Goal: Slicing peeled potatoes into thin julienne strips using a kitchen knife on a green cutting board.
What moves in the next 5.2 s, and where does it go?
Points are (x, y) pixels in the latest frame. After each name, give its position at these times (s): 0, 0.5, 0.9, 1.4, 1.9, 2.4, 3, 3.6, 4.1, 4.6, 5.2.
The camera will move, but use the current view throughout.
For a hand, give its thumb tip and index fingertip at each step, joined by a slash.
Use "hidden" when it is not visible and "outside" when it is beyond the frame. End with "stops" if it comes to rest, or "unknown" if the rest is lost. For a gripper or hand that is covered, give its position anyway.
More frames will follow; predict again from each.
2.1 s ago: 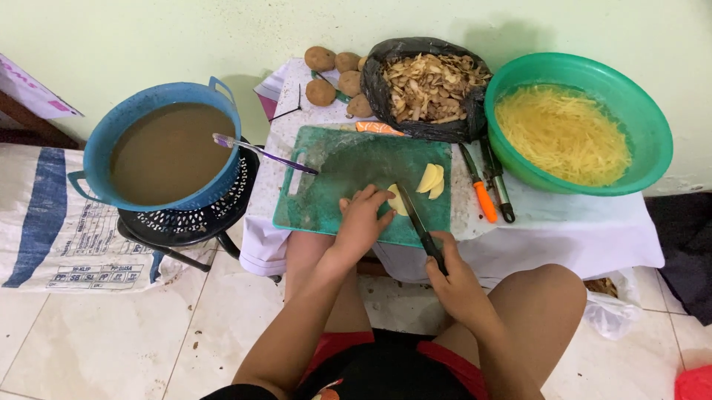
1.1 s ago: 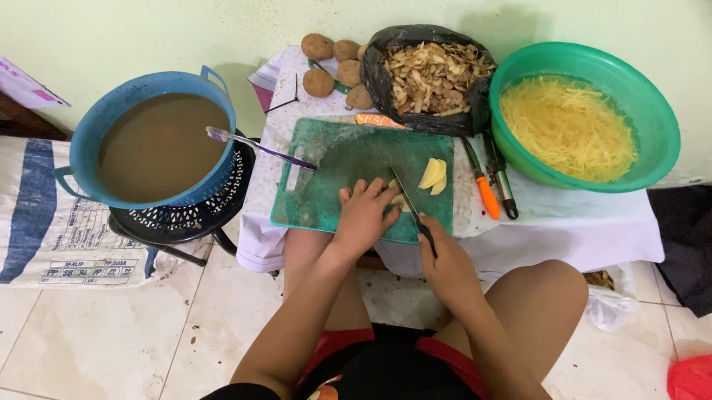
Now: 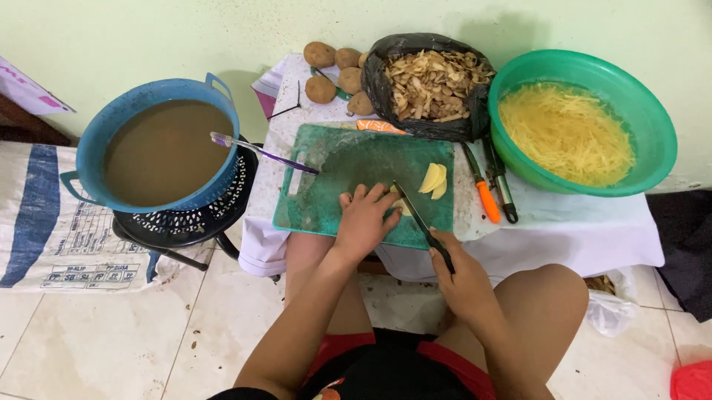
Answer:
black-handled kitchen knife: (424, 227) (431, 243) (431, 222) (418, 219) (434, 242) (428, 229) (438, 254) (428, 233) (427, 233) (435, 249) (430, 235)
right hand: (435, 246)/(431, 230) (446, 277)/(445, 260) (446, 243)/(440, 227) (428, 237)/(425, 222) (446, 275)/(447, 254) (440, 248)/(434, 232) (451, 287)/(450, 264) (435, 261)/(435, 236) (434, 260)/(435, 236) (447, 282)/(447, 257) (437, 261)/(438, 240)

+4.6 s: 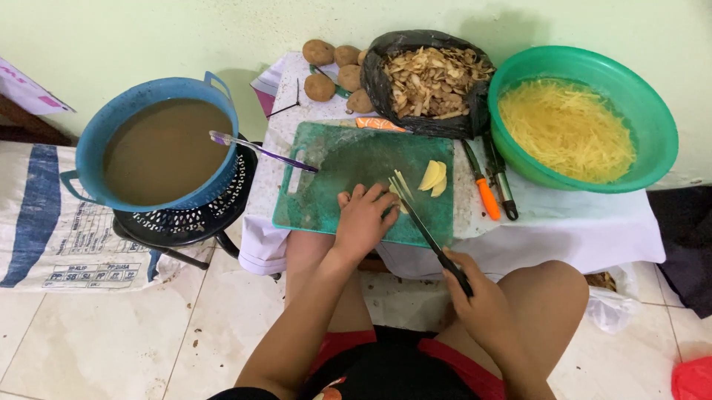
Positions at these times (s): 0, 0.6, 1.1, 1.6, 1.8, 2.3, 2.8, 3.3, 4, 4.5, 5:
black-handled kitchen knife: (435, 247) (429, 233) (424, 229) (431, 234) (429, 233) (427, 234) (434, 233) (417, 222) (432, 235) (419, 222) (431, 237)
right hand: (447, 280)/(447, 254) (437, 259)/(437, 238) (436, 246)/(432, 232) (438, 259)/(439, 239) (438, 261)/(438, 239) (436, 261)/(435, 239) (442, 259)/(441, 237) (427, 240)/(424, 225) (445, 253)/(440, 239) (429, 239)/(425, 227) (439, 266)/(441, 243)

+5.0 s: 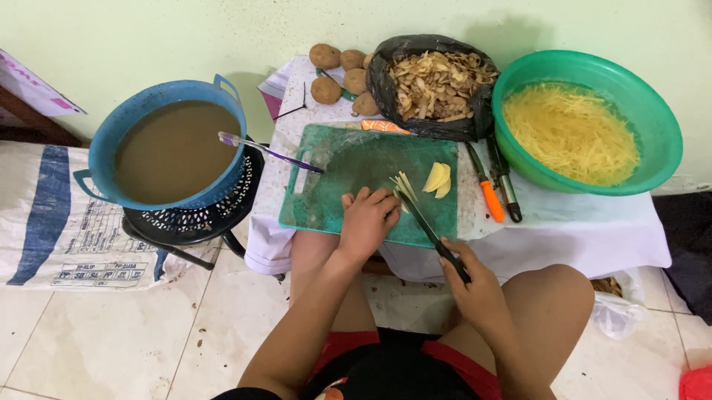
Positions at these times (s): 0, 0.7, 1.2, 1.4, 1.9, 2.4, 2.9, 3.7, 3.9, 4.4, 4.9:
black-handled kitchen knife: (434, 238) (418, 220) (435, 243) (432, 235) (432, 236) (414, 217) (435, 240) (428, 238) (438, 244) (424, 232) (445, 247)
right hand: (442, 267)/(444, 244) (424, 246)/(426, 227) (445, 273)/(445, 250) (440, 262)/(441, 240) (439, 262)/(440, 243) (426, 234)/(420, 223) (444, 267)/(444, 244) (438, 268)/(438, 247) (447, 270)/(447, 250) (432, 259)/(434, 238) (461, 277)/(458, 254)

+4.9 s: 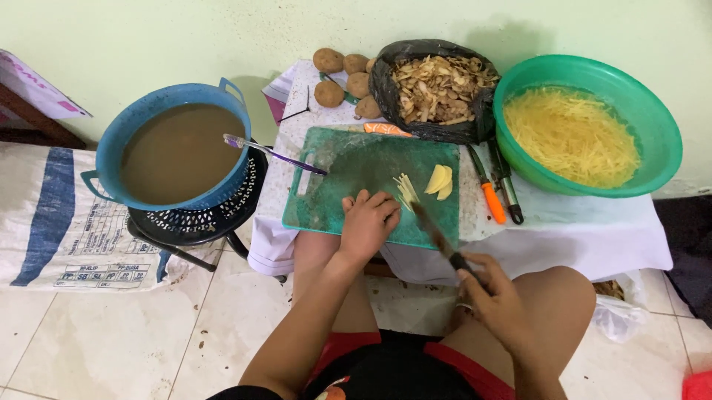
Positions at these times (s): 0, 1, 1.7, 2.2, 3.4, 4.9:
black-handled kitchen knife: (447, 248) (450, 232) (586, 163) (489, 203) (473, 232) (597, 147)
potato slice cut into strips: (406, 191) (418, 194) (566, 148) hidden hidden hidden
right hand: (464, 277)/(461, 255) (473, 246)/(464, 237) (598, 184)/(598, 168) (513, 220)/(508, 201) (501, 241)/(491, 230) (596, 159)/(602, 141)

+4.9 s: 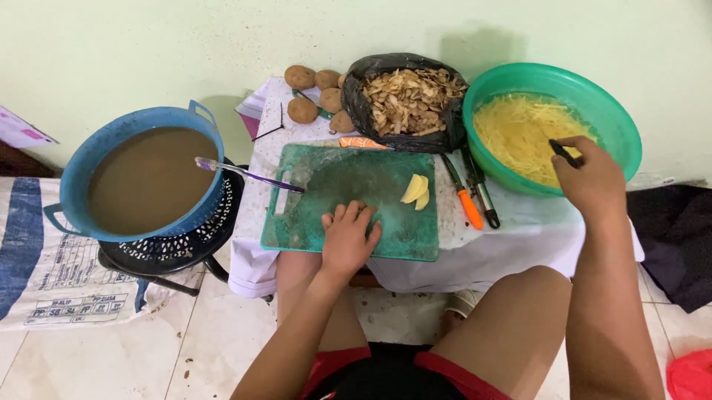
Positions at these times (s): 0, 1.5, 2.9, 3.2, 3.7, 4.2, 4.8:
black-handled kitchen knife: (560, 150) (447, 225) (454, 247) (453, 243) (431, 235) (419, 235) (422, 240)
half-moon potato slice: hidden (393, 189) (382, 198) (384, 197) (370, 189) (354, 206) (380, 213)
thin translucent potato slice: hidden hidden hidden (385, 190) (377, 201) (385, 186) (399, 182)
left hand: (377, 224)/(371, 208) (378, 221)/(377, 213) (383, 206)/(372, 194) (382, 207)/(376, 197) (367, 197)/(362, 193) (352, 207)/(353, 190) (366, 218)/(366, 203)
right hand: (559, 162)/(564, 145) (470, 234)/(464, 222) (474, 267)/(468, 248) (475, 266)/(469, 245) (448, 254)/(445, 240) (433, 261)/(433, 241) (433, 265)/(433, 245)

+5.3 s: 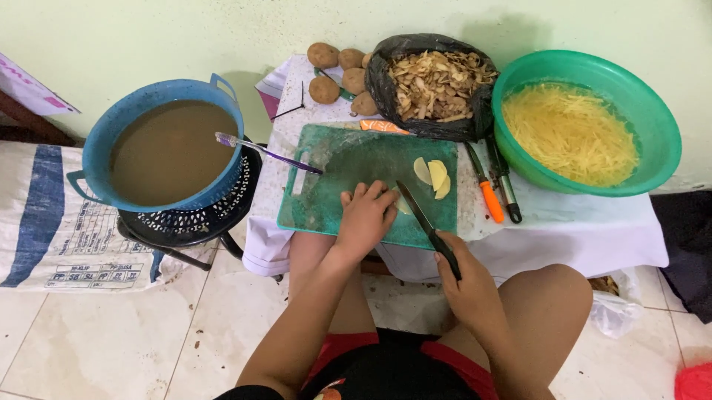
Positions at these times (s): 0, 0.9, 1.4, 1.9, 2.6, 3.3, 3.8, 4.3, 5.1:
black-handled kitchen knife: (431, 231) (437, 244) (430, 227) (448, 256) (432, 228) (451, 254) (432, 229) (456, 255) (434, 227)
right hand: (438, 259)/(439, 234) (450, 277)/(447, 251) (443, 247)/(437, 229) (464, 284)/(459, 266) (443, 257)/(441, 231) (467, 285)/(462, 259) (448, 246)/(440, 231) (475, 285)/(467, 259) (448, 253)/(445, 229)

